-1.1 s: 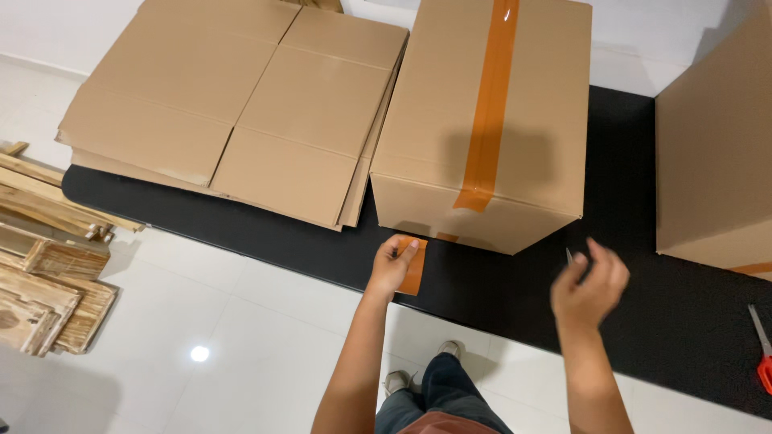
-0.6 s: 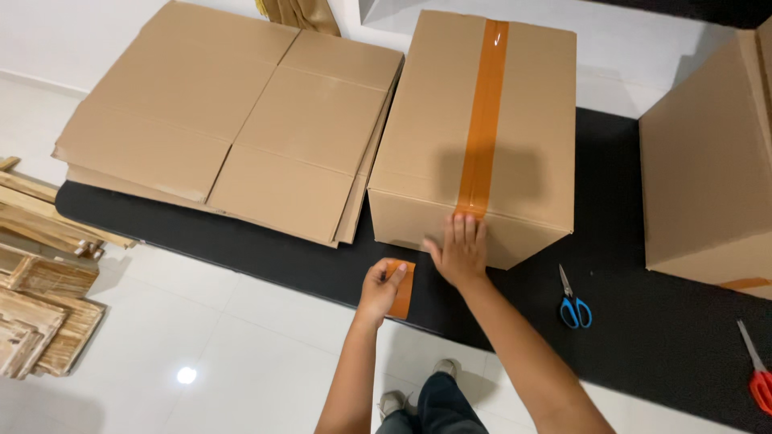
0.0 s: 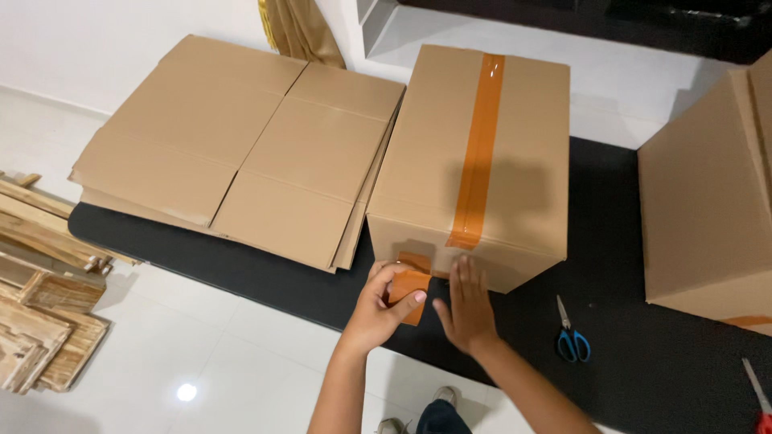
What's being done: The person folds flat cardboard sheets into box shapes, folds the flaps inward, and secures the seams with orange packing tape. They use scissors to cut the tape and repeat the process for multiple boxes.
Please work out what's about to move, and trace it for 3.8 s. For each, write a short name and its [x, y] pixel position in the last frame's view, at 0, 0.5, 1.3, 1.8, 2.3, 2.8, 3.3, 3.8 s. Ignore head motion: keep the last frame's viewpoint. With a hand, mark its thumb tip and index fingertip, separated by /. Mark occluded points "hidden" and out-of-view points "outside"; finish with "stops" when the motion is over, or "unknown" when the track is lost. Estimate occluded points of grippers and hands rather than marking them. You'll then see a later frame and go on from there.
orange packing tape roll: [407, 293] [432, 204] [413, 159] [415, 153] [413, 143] [413, 139] [401, 152] [286, 186]
cardboard box sealed with orange tape: [473, 166] [473, 166] [473, 166] [473, 166] [473, 166] [483, 161] [496, 170] [482, 166]
left hand: [421, 295]/[412, 273] [458, 228]/[455, 205] [431, 200]/[449, 190] [432, 185]/[446, 190] [438, 174]/[445, 165] [441, 163]/[440, 157] [429, 183]/[431, 173] [313, 202]/[314, 194]
right hand: [438, 296]/[459, 260] [464, 243]/[454, 213] [486, 133]/[472, 116] [476, 78]/[491, 61] [451, 149]/[466, 123] [438, 227]/[452, 193] [441, 234]/[460, 194] [450, 229]/[467, 192]

